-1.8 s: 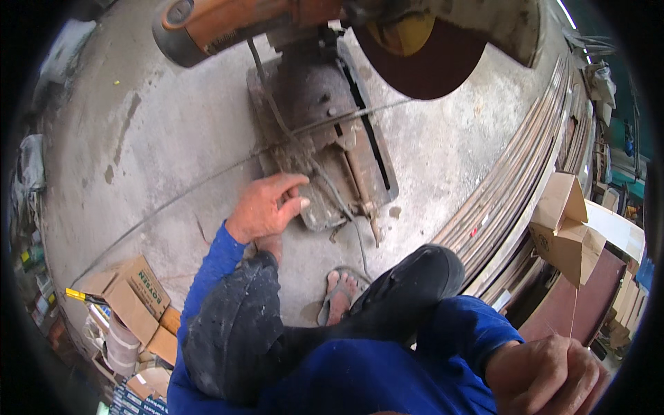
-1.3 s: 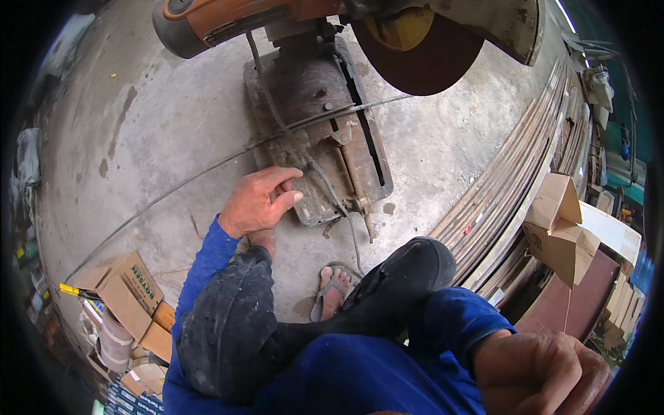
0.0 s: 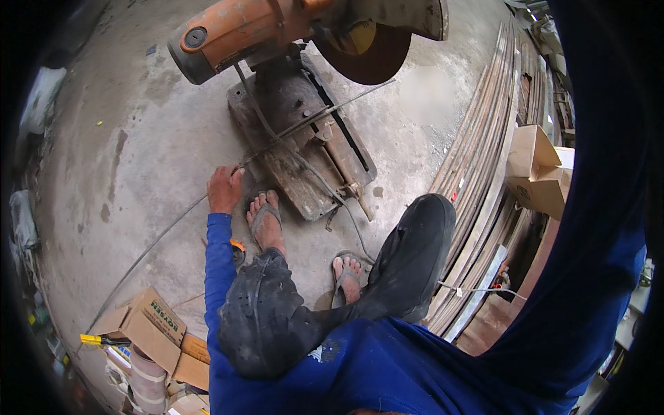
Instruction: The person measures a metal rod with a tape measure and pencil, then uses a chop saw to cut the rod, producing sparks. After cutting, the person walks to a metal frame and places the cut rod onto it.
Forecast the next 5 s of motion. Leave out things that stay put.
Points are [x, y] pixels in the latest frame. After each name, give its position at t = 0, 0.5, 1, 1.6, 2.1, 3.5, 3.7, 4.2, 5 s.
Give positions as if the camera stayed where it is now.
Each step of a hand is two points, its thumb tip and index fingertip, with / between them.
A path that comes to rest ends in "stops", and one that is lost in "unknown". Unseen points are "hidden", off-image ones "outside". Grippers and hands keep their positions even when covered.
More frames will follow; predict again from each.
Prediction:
orange chop saw: hidden [312, 74] [327, 103] [332, 97] [347, 104] [354, 94] [351, 92] [346, 99] [326, 113]
long metal rod: [213, 190] [216, 189] [216, 188] [211, 191] [210, 191] [250, 160] [248, 162] [196, 204] [202, 199]
left hand: [240, 173]/[235, 167] [244, 166]/[237, 167] [244, 163]/[237, 167] [245, 162]/[238, 165] [245, 159]/[237, 162] [264, 166]/[256, 167] [259, 161]/[251, 161] [248, 158]/[241, 158] [246, 165]/[236, 170]

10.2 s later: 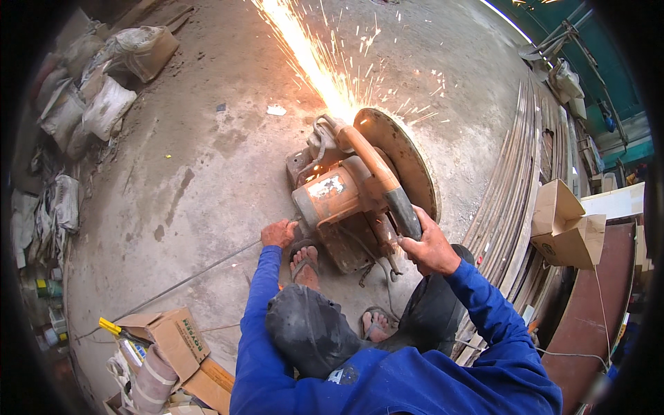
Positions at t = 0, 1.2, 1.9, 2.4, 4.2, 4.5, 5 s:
orange chop saw: [358, 189] [356, 186] [356, 187] [357, 187] [351, 166] [343, 152] [341, 141]
long metal rod: [254, 244] [253, 243] [253, 242] [254, 243] [270, 238] [281, 238] [281, 238]
left hand: [293, 224]/[286, 227] [293, 223]/[285, 227] [293, 222]/[285, 226] [291, 223]/[285, 227] [274, 241]/[265, 231] [299, 281]/[294, 243] [349, 299]/[352, 267]
right hand: [400, 241]/[404, 210] [401, 243]/[405, 210] [401, 242]/[404, 211] [401, 243]/[405, 211] [341, 79]/[356, 68] [313, 40]/[313, 30] [308, 21]/[303, 15]

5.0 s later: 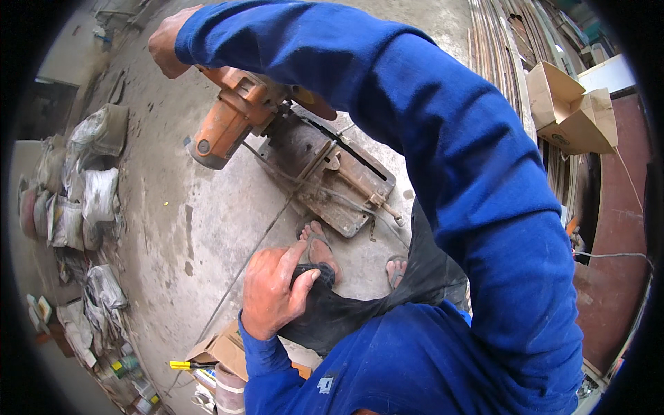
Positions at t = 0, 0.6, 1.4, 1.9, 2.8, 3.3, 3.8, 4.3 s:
short metal rod piece: [345, 129] [345, 129] [386, 134] [494, 226] hidden [568, 7] [561, 72] outside
left hand: [314, 275]/[303, 246] [312, 292]/[305, 265] [322, 246]/[319, 230] [312, 312]/[300, 290] [477, 147]/[430, 148] outside outside unknown
right hand: [173, 62]/[170, 57] outside [402, 134]/[402, 137] [520, 232]/[510, 221] unknown

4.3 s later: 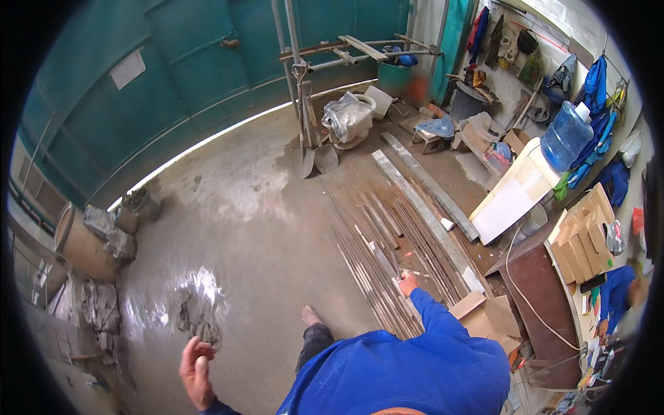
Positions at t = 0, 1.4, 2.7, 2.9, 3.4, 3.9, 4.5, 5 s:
short metal rod piece: [400, 272] [324, 167] [289, 153] [270, 187] [250, 188] [267, 211] [249, 196] [232, 198]
left hand: [204, 360]/[199, 343] [174, 91]/[183, 86] [212, 148]/[213, 151] [212, 135]/[210, 138] [249, 115]/[249, 118] [234, 140]/[232, 142] [265, 121]/[265, 123] [263, 131]/[262, 133]
right hand: [399, 282]/[400, 278] [321, 172]/[326, 173] [281, 150]/[282, 151] [256, 177]/[257, 177] [241, 176]/[240, 179] [258, 202]/[256, 205] [243, 188]/[242, 191] [228, 188]/[228, 193]

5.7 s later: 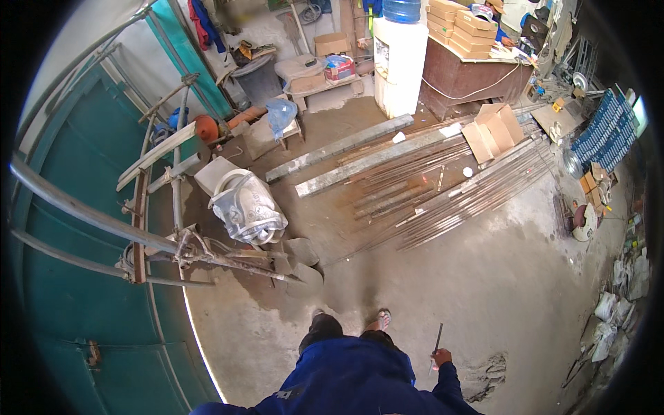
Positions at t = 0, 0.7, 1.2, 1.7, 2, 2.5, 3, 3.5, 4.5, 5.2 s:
short metal rod piece: [438, 343] [427, 322] [404, 266] [387, 211] [356, 172] [355, 173] [353, 174] [352, 175] [338, 160] [266, 127]
left hand: [293, 352]/[294, 354] [267, 367]/[269, 371] [253, 337]/[257, 343] [241, 305]/[247, 307] [187, 263]/[196, 272] [193, 263]/[199, 265] [191, 256]/[189, 273] [153, 261]/[152, 277] [154, 271]/[157, 291] [156, 276]/[159, 290]
right hand: [428, 356]/[431, 355] [421, 331]/[420, 332] [402, 281]/[403, 278] [393, 220]/[393, 220] [363, 180]/[361, 179] [358, 188]/[362, 188] [331, 183]/[335, 181] [356, 180]/[360, 179] [346, 162]/[347, 158] [272, 127]/[274, 127]

